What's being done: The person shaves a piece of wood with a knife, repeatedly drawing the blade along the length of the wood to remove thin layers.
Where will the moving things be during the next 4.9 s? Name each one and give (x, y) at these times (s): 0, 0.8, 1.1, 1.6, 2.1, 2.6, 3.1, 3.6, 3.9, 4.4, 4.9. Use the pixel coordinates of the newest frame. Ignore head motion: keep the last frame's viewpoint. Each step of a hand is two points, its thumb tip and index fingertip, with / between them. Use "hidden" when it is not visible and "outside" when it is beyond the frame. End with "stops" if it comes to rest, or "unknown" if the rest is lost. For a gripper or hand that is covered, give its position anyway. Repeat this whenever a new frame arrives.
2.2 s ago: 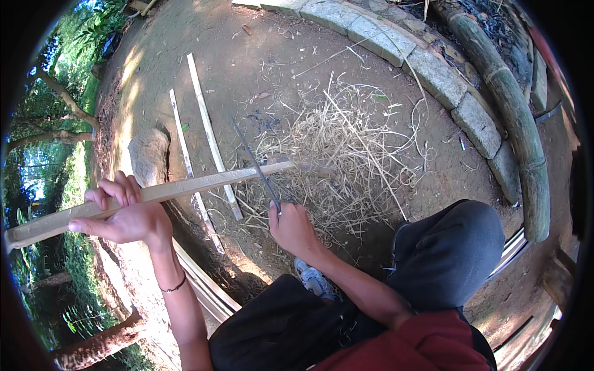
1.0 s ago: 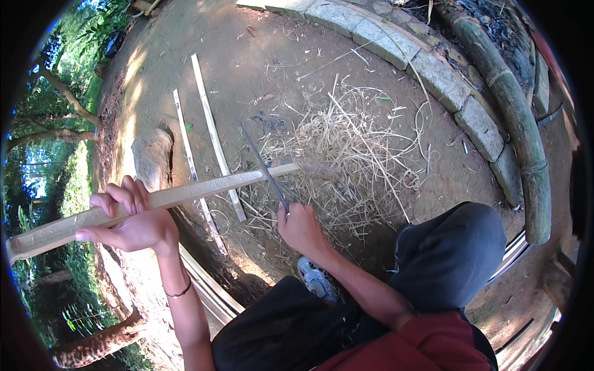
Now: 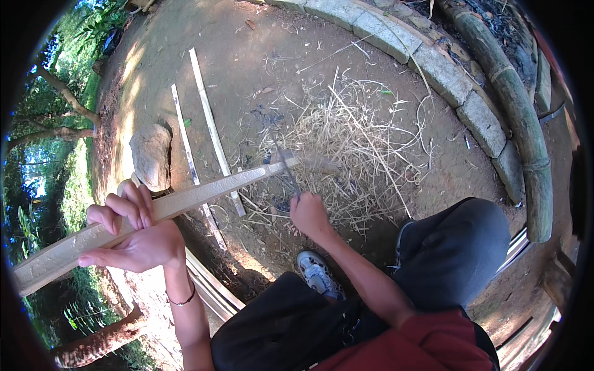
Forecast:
long flat bamboo strip: (175, 204) (174, 200) (180, 194) (178, 190) (167, 186) (77, 173) (96, 152) (119, 126) (128, 122) (107, 134) (86, 79)
large knife with wooden handle: (289, 173) (278, 167) (277, 165) (301, 171) (304, 173) (317, 157) (349, 146) (348, 147) (349, 149) (332, 152) hidden
left hand: (78, 266)/(112, 223) (73, 260)/(114, 216) (70, 254)/(112, 215) (66, 249)/(110, 209) (70, 233)/(111, 197) (47, 200)/(96, 132) (72, 146)/(122, 134) (113, 136)/(166, 140) (119, 141)/(171, 145) (103, 151)/(155, 154) (91, 82)/(142, 100)
right hand: (292, 197)/(298, 206) (287, 199)/(293, 211) (288, 200)/(292, 210) (302, 193)/(305, 202) (305, 195)/(308, 203) (320, 183)/(321, 195) (350, 176)/(348, 192) (351, 178)/(348, 190) (354, 181)/(350, 193) (341, 187)/(338, 199) (157, 45)/(208, 88)

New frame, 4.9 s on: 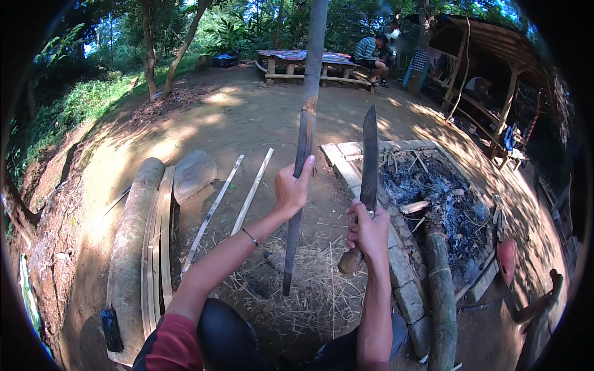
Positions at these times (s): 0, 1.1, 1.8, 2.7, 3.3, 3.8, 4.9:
long flat bamboo strip: (304, 148) (329, 145) (346, 134) (346, 145) (345, 150) (344, 152) (330, 155)
large knife with wooden handle: (369, 178) (372, 191) (356, 170) (352, 173) (338, 181) (327, 214) (320, 217)
left hand: (311, 158)/(304, 182) (346, 125)/(338, 138) (382, 41)/(364, 66) (361, 65)/(353, 87) (350, 58)/(341, 89) (346, 56)/(337, 86) (333, 53)/(319, 80)
right hand: (355, 201)/(351, 216) (360, 206)/(356, 221) (350, 188)/(336, 210) (350, 186)/(346, 210) (333, 211)/(328, 228) (318, 242)/(314, 253) (313, 238)/(305, 253)

